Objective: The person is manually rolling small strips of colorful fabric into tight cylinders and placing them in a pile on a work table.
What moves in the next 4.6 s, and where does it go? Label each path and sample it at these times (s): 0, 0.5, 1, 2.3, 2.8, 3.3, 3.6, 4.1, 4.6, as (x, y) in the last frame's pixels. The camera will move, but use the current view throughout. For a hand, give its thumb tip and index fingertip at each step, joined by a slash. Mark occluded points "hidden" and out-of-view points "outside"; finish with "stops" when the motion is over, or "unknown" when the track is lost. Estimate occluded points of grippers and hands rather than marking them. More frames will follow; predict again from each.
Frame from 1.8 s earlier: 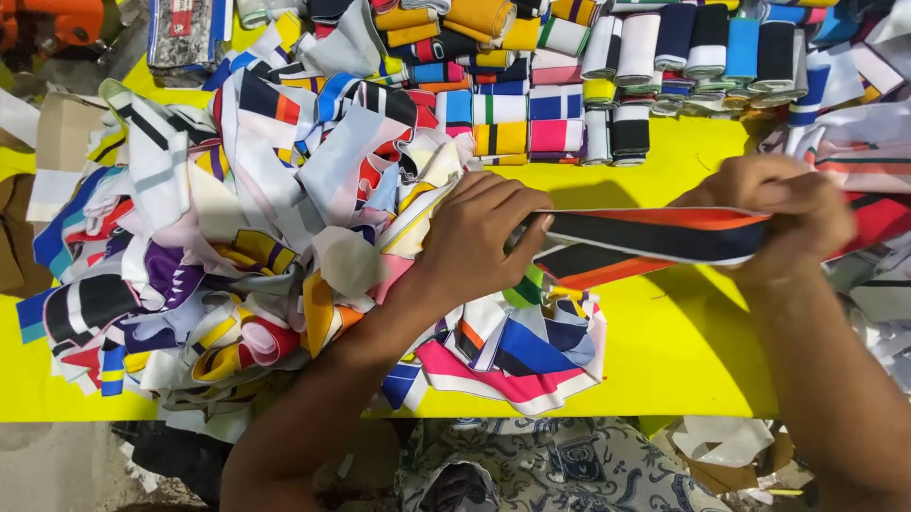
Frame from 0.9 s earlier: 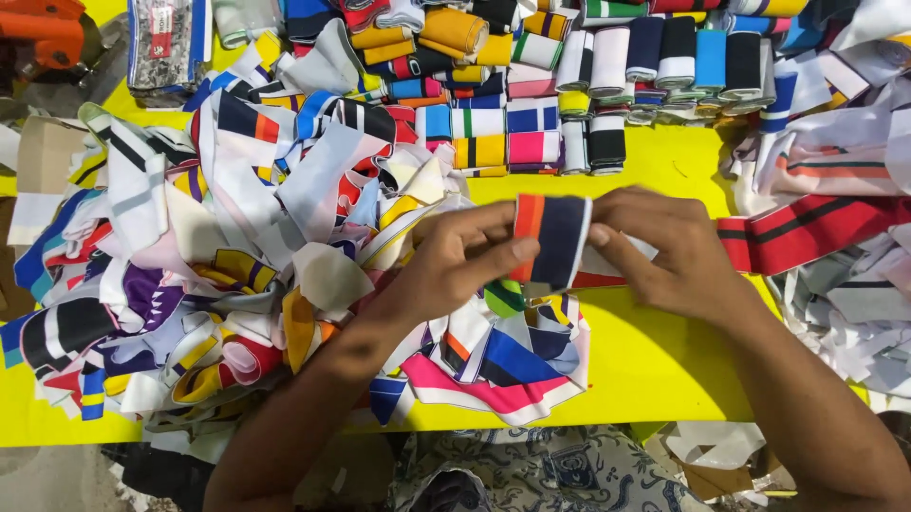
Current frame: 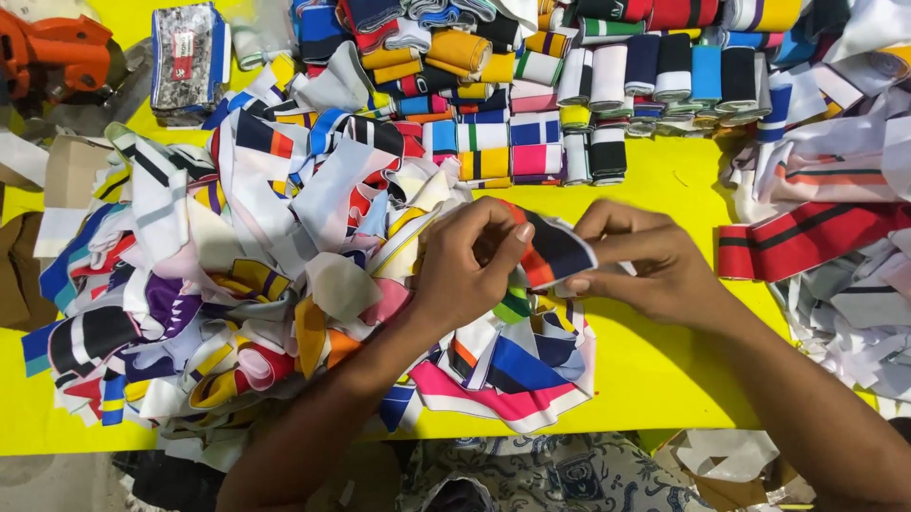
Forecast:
left hand: (530, 226)/(516, 238) (543, 256)/(548, 215) (537, 239)/(551, 251) (544, 246)/(552, 231) (534, 233)/(545, 230) (538, 237)/(547, 236) (543, 243)/(548, 228) (536, 248)/(544, 224) (520, 235)/(544, 228)
right hand: (560, 285)/(556, 279) (569, 255)/(555, 236) (566, 248)/(563, 230) (570, 240)/(559, 236) (574, 232)/(562, 226) (570, 238)/(557, 227) (571, 240)/(559, 225) (580, 243)/(566, 222) (594, 234)/(570, 225)

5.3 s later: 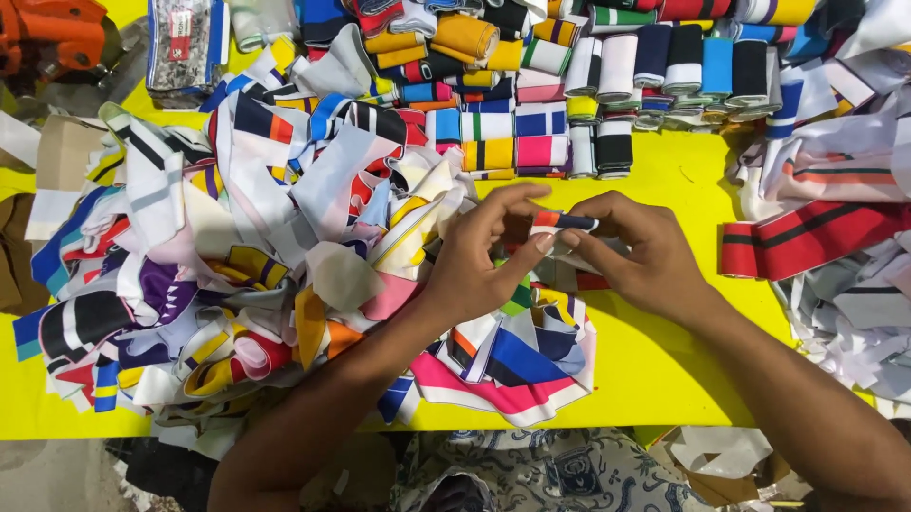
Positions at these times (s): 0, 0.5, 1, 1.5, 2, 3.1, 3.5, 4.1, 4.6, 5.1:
left hand: (544, 239)/(546, 196) (540, 236)/(549, 217) (533, 232)/(548, 218) (546, 239)/(551, 196) (541, 238)/(553, 217) (543, 227)/(550, 212) (542, 229)/(552, 216) (548, 236)/(553, 222) (544, 236)/(550, 215) (511, 219)/(545, 218)
right hand: (578, 244)/(564, 216) (587, 242)/(574, 220) (607, 226)/(574, 217) (582, 246)/(573, 223) (588, 242)/(572, 220) (578, 243)/(566, 220) (581, 242)/(572, 217) (581, 236)/(573, 208) (584, 233)/(573, 210) (602, 239)/(572, 221)

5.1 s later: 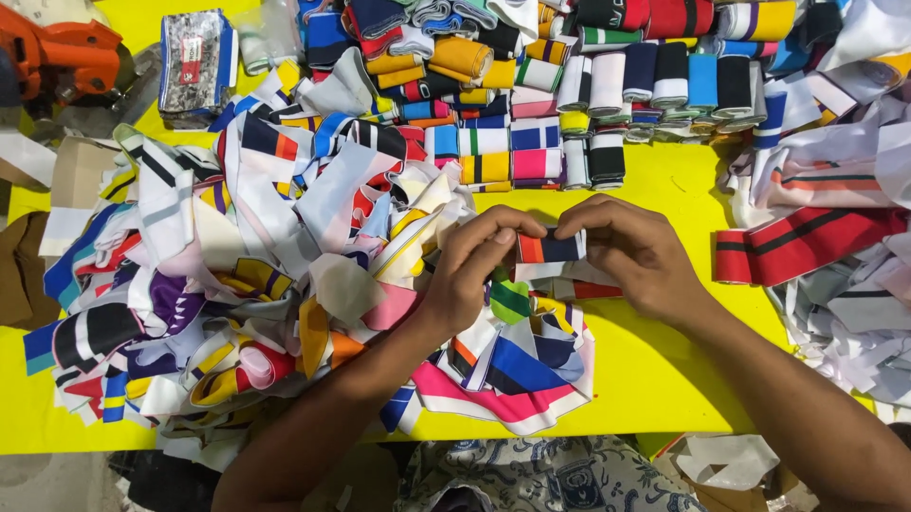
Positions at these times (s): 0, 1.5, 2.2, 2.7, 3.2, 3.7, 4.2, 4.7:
navy and orange striped fabric strip: (549, 250) (557, 235) (555, 236) (552, 239) (545, 236) (543, 243) (528, 219) (526, 222)
left hand: (504, 228)/(538, 227) (535, 245)/(542, 223) (538, 245)/(541, 220) (542, 244)/(544, 226) (534, 235)/(539, 220) (539, 255)/(536, 235) (519, 228)/(518, 207) (516, 227)/(526, 207)
right hand: (594, 248)/(564, 230) (579, 250)/(565, 224) (573, 242)/(551, 216) (569, 240)/(555, 222) (565, 250)/(548, 229) (561, 253)/(544, 230) (541, 258)/(542, 176) (546, 258)/(544, 176)

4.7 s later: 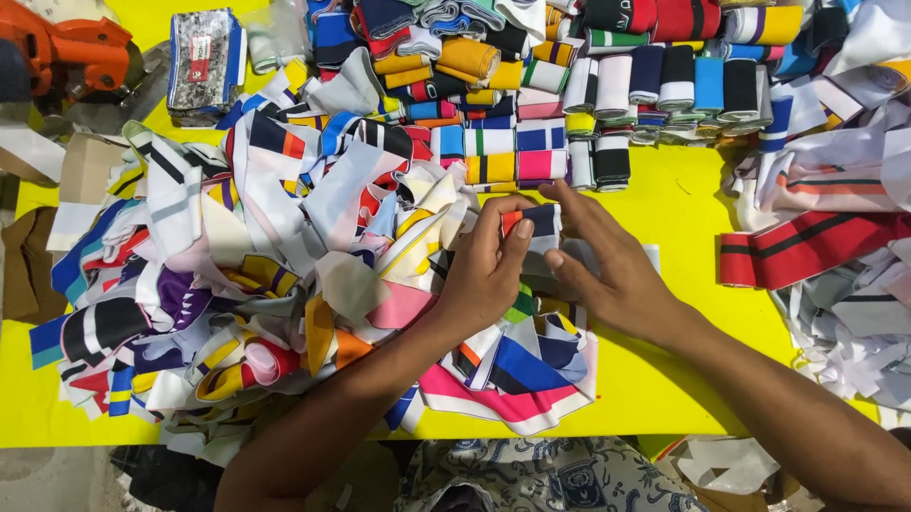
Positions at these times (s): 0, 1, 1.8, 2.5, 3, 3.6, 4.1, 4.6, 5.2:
navy and orange striped fabric strip: (531, 223) (557, 233) (562, 241) (558, 236) (597, 228) (609, 221) (717, 156) (700, 157) (587, 229)
left hand: (521, 228)/(530, 208) (534, 240)/(537, 219) (542, 247)/(544, 228) (546, 248)/(546, 226) (575, 282)/(556, 286) (579, 297)/(568, 288) (563, 271)/(541, 262) (581, 338)/(570, 339) (560, 271)/(541, 227)
right hand: (550, 259)/(549, 178) (575, 250)/(570, 220) (601, 245)/(573, 218) (576, 250)/(565, 225) (614, 230)/(613, 208) (634, 219)/(635, 201) (732, 161)/(756, 147) (709, 158)/(733, 144) (605, 232)/(600, 211)

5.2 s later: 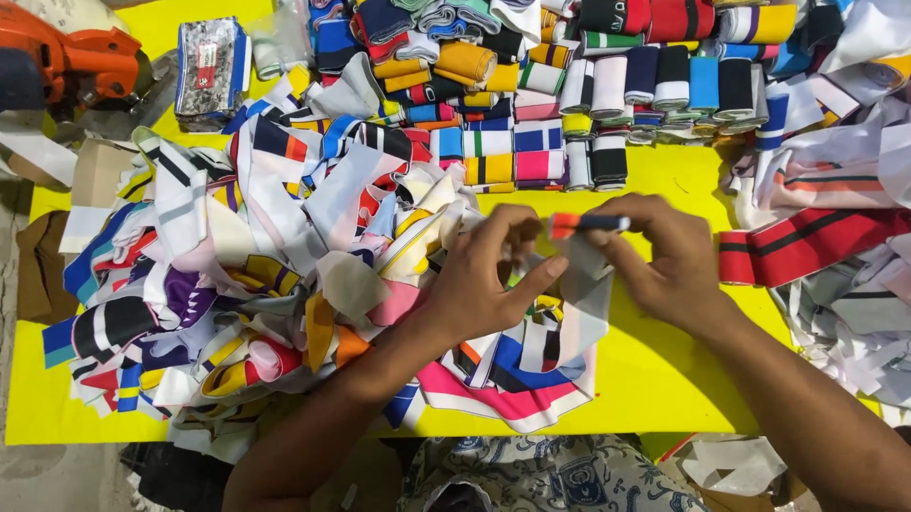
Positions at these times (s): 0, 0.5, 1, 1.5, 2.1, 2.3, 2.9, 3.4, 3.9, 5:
navy and orange striped fabric strip: (587, 229) (553, 239) (553, 236) (559, 242) (551, 242) (550, 245) (554, 242) (556, 242) (556, 247) (552, 236)
left hand: (559, 271)/(541, 227) (535, 244)/(546, 224) (538, 241)/(544, 228) (544, 255)/(550, 236) (536, 251)/(541, 228) (510, 231)/(537, 220) (546, 254)/(551, 231) (547, 256)/(550, 232) (513, 241)/(544, 231) (543, 250)/(542, 226)
right hand: (604, 232)/(599, 211) (584, 246)/(569, 220) (575, 251)/(561, 226) (572, 249)/(559, 222) (575, 252)/(560, 229) (585, 253)/(563, 232) (571, 249)/(561, 230) (573, 250)/(561, 225) (591, 245)/(571, 227) (568, 248)/(554, 222)

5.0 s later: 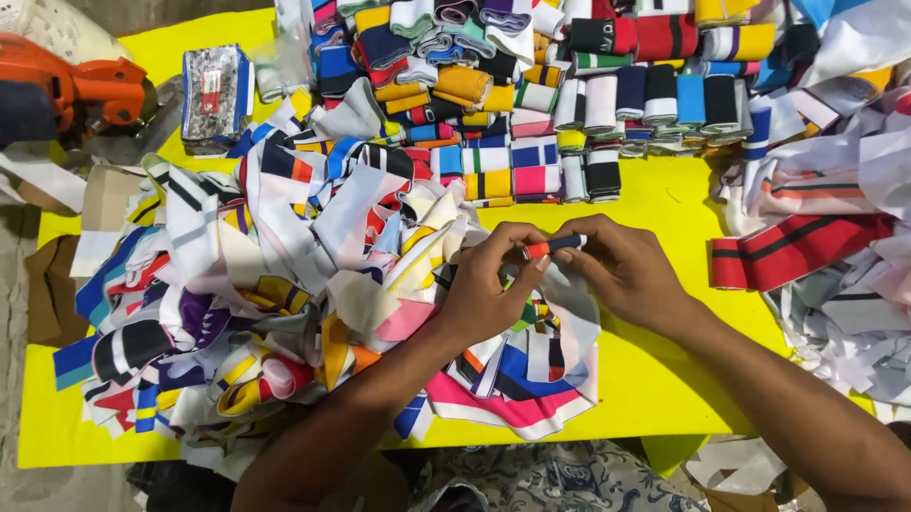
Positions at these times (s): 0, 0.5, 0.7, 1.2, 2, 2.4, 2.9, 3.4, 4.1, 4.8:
navy and orange striped fabric strip: (554, 247) (556, 252) (556, 257) (550, 243) (551, 251) (557, 238) (550, 250) (554, 244) (552, 246) (545, 274)
left hand: (545, 262)/(544, 239) (530, 255)/(547, 241) (516, 248)/(553, 238) (544, 254)/(541, 236) (513, 238)/(548, 223) (547, 248)/(545, 237) (537, 258)/(542, 232) (539, 252)/(540, 234) (529, 248)/(541, 219) (563, 280)/(545, 242)
right hand: (568, 259)/(555, 234) (579, 255)/(556, 236) (597, 254)/(564, 236) (573, 260)/(561, 226) (581, 254)/(562, 243) (583, 255)/(571, 223) (572, 264)/(553, 240) (577, 253)/(560, 229) (583, 262)/(562, 235) (556, 286)/(534, 268)

